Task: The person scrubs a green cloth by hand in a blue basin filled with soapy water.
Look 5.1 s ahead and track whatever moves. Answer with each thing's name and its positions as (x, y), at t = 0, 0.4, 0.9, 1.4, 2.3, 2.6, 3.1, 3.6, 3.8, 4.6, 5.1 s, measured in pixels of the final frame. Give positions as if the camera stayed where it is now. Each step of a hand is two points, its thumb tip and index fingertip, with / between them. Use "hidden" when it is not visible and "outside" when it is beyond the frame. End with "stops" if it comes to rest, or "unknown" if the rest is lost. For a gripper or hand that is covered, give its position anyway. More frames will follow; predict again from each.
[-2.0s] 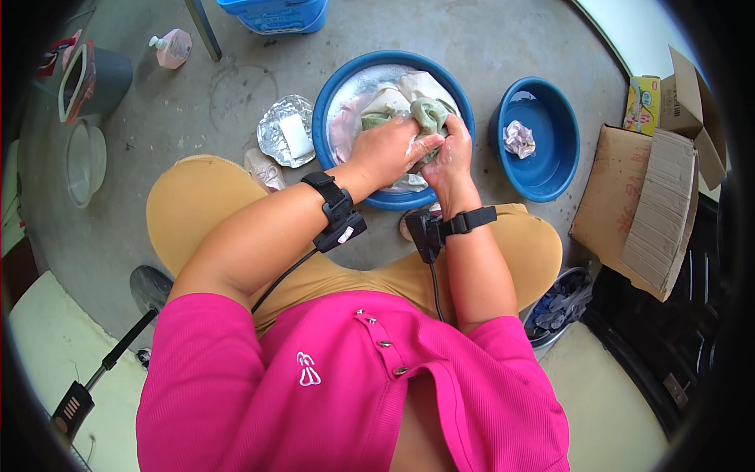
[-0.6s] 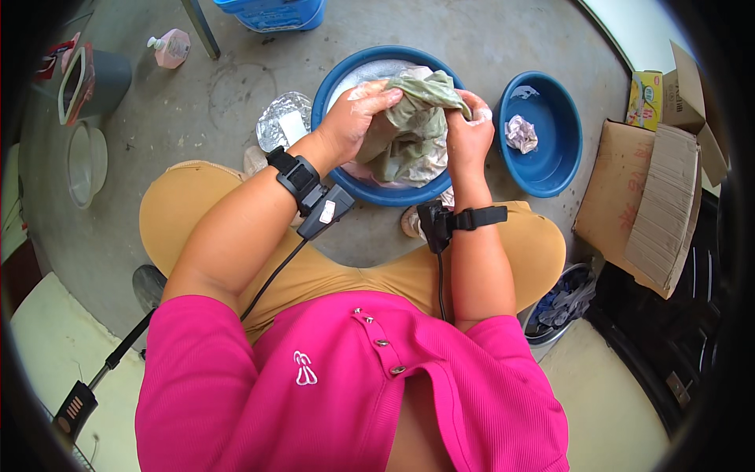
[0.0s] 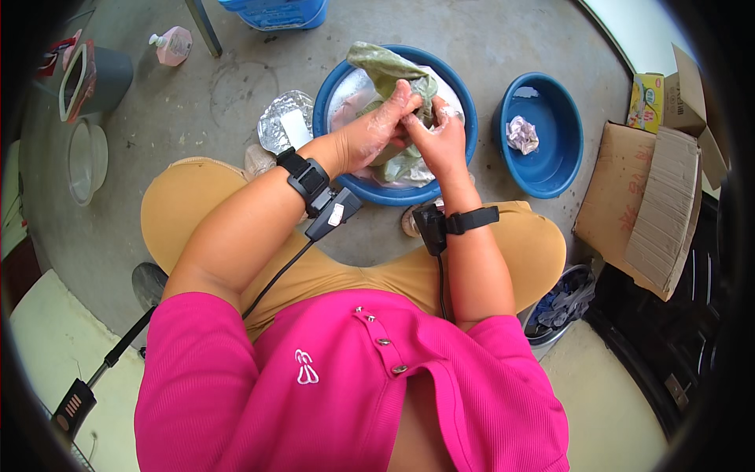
green cloth: (399, 85) (413, 115) (435, 120) (412, 130) (381, 127) (403, 162) (376, 128) (397, 162) (398, 165) (403, 159) (405, 131)
left hand: (404, 82)/(433, 107) (408, 112)/(407, 107) (421, 144)/(412, 129) (414, 112)/(399, 104) (435, 124)/(418, 137) (429, 116)/(413, 130) (438, 131)/(419, 141) (432, 126)/(416, 136) (431, 125)/(415, 136) (420, 112)/(408, 126) (387, 86)/(378, 98)
right hand: (411, 113)/(422, 98) (436, 108)/(430, 101) (449, 111)/(450, 99) (436, 97)/(414, 93) (427, 111)/(405, 111) (420, 113)/(397, 113) (422, 114)/(400, 115) (421, 115)/(402, 115) (420, 118)/(399, 115) (416, 115)/(394, 115) (461, 99)/(417, 91)

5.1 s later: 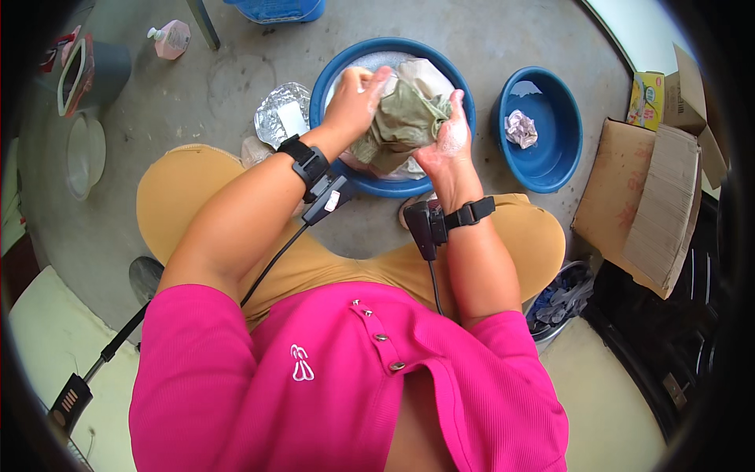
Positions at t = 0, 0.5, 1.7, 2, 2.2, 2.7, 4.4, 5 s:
green cloth: (401, 120) (411, 114) (387, 115) (401, 152) (379, 119) (377, 120) (376, 114) (400, 144)
left hand: (384, 76)/(374, 88) (379, 103)/(386, 103) (434, 143)/(436, 123) (413, 124)/(404, 112) (435, 144)/(429, 129) (440, 130)/(428, 134) (427, 118)/(417, 118) (410, 109)/(401, 111)
right hand: (458, 89)/(414, 81) (459, 84)/(462, 78) (449, 100)/(418, 101) (423, 103)/(400, 103) (442, 103)/(421, 105) (443, 101)/(420, 102) (424, 102)/(401, 97) (416, 102)/(392, 98)

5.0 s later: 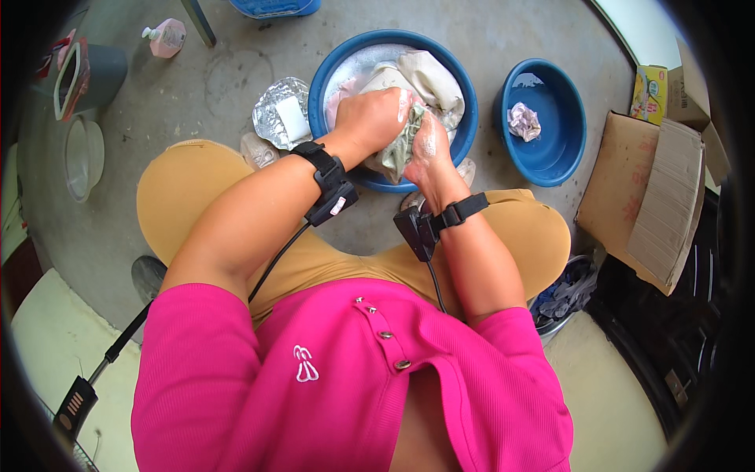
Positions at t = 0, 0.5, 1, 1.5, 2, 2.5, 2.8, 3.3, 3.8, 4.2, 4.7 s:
green cloth: (401, 139) (404, 125) (409, 96) (397, 101) (410, 109) (426, 105) (411, 104) (358, 111) (400, 126) (392, 104) (404, 117)
left hand: (410, 103)/(401, 106) (407, 90)/(408, 94) (405, 88)/(407, 76) (430, 129)/(409, 128) (416, 90)/(427, 100) (413, 110)/(404, 96) (399, 81)/(392, 70) (429, 113)/(409, 123) (417, 99)/(417, 98) (398, 76)/(383, 72) (415, 110)/(401, 100)
right hand: (417, 96)/(392, 93) (444, 82)/(424, 86) (445, 77)/(412, 84) (432, 90)/(405, 87) (451, 85)/(426, 77) (497, 89)/(475, 85) (466, 85)/(444, 78) (413, 99)/(390, 102) (442, 82)/(426, 78) (410, 94)/(414, 86) (424, 107)/(430, 89)

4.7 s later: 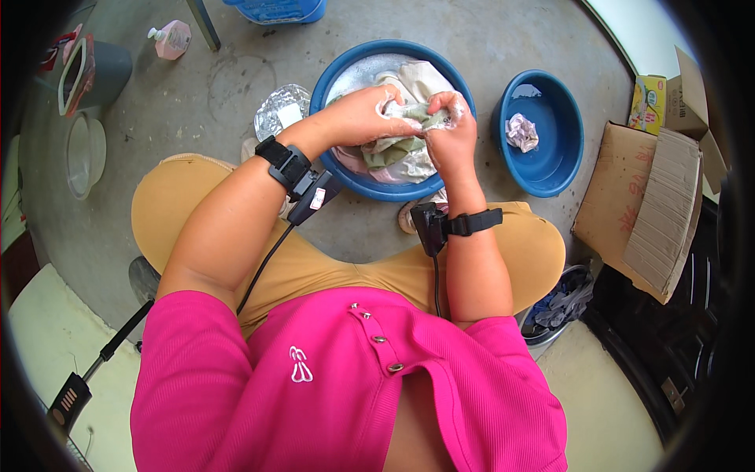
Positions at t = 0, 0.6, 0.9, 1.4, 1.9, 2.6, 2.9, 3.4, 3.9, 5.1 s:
green cloth: (403, 127) (362, 114) (379, 157) (350, 128) (354, 128) (345, 129) (379, 167) (358, 131) (388, 164) (386, 143)
left hand: (415, 121)/(401, 110) (440, 141)/(424, 135) (424, 125)/(411, 127) (425, 124)/(406, 128) (437, 136)/(419, 139) (420, 116)/(408, 124) (420, 116)/(405, 126) (431, 131)/(417, 138) (419, 117)/(406, 125) (406, 98)/(397, 104)
right hand: (424, 117)/(430, 100) (427, 99)/(406, 99) (411, 107)/(387, 108) (410, 108)/(381, 111) (425, 114)/(401, 104) (408, 114)/(380, 112) (404, 112)/(376, 109) (418, 113)/(392, 108) (409, 114)/(386, 112) (414, 105)/(384, 101)

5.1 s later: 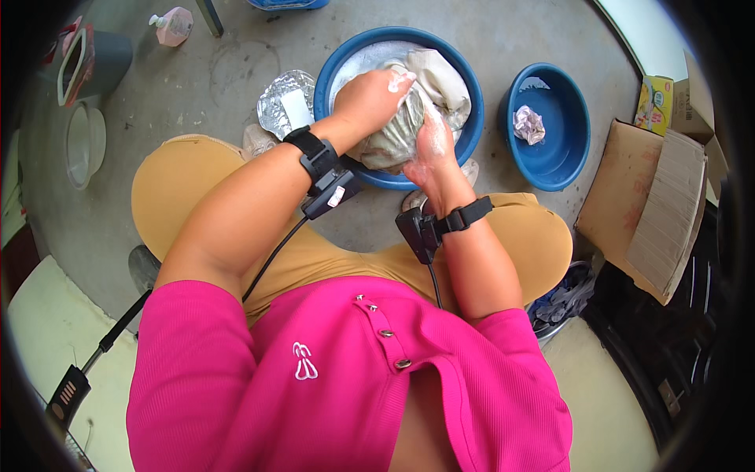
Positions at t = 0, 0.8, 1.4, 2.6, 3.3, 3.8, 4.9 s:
green cloth: (394, 130) (410, 102) (357, 110) (397, 141) (391, 116) (413, 120) (373, 103)
left hand: (415, 84)/(406, 90) (389, 66)/(388, 64) (442, 114)/(425, 117) (436, 83)/(430, 91) (436, 117)/(423, 108) (426, 115)/(411, 97) (429, 114)/(413, 84)
right hand: (423, 92)/(393, 87) (474, 83)/(456, 73) (423, 99)/(394, 95) (431, 90)/(400, 86) (423, 95)/(398, 92) (446, 83)/(426, 76) (441, 82)/(407, 77)

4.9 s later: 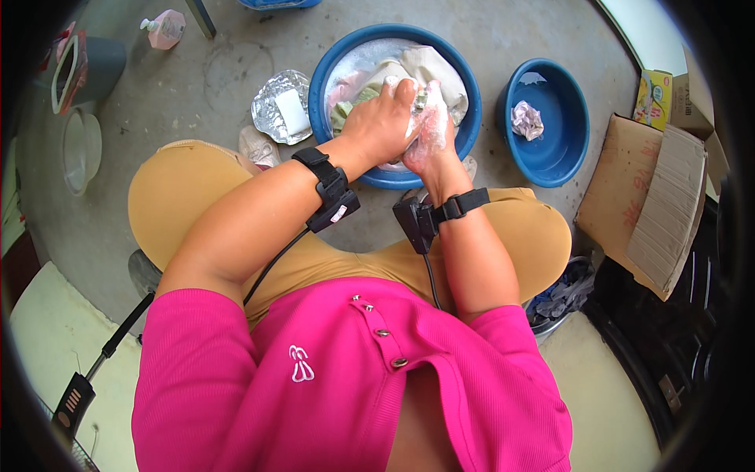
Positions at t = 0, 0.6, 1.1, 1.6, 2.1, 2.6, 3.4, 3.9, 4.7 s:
green cloth: (368, 104) (384, 102) (410, 101) (400, 130) (404, 98) (418, 107) (373, 105) (396, 103) (415, 101)
left hand: (425, 114)/(408, 84) (380, 38)/(386, 46) (425, 125)/(402, 82) (421, 97)/(413, 85) (351, 12)/(377, 30) (363, 96)/(380, 72) (433, 110)/(425, 98) (403, 44)/(411, 60) (425, 126)/(408, 91)
right hand: (437, 81)/(402, 76) (420, 82)/(396, 75) (436, 81)/(409, 76) (418, 96)/(400, 89) (481, 85)/(451, 74) (501, 88)/(481, 76) (424, 97)/(402, 89) (418, 93)/(420, 75) (438, 80)/(415, 73)

